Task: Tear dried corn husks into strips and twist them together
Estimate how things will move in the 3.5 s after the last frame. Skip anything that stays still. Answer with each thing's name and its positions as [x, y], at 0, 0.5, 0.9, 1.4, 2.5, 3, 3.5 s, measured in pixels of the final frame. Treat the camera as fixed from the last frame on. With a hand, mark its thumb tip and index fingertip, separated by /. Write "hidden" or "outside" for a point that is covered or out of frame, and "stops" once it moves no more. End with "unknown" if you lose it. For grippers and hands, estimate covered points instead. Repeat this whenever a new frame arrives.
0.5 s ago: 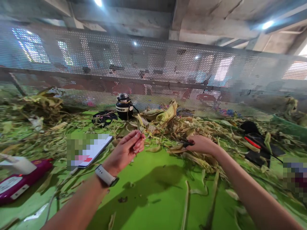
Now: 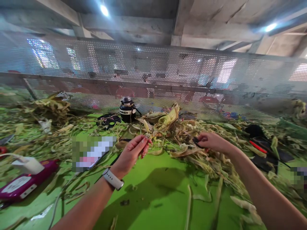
black-handled scissors: [194, 141] [177, 147] [174, 148] stops
small twisted corn husk piece: [148, 137] [150, 137] [147, 135] [155, 142] [149, 137] [155, 143] [152, 138]
left hand: [149, 141]/[151, 144] [149, 142]/[151, 145] [147, 140]/[150, 142] [155, 147]/[157, 152] [149, 142]/[151, 145] [155, 148]/[156, 151] [153, 144]/[153, 151]
right hand: [197, 145]/[197, 144] [175, 156]/[180, 150] [172, 159]/[180, 153] [173, 158]/[180, 154] [173, 159]/[182, 158] [172, 158]/[183, 157] [174, 162]/[181, 157]

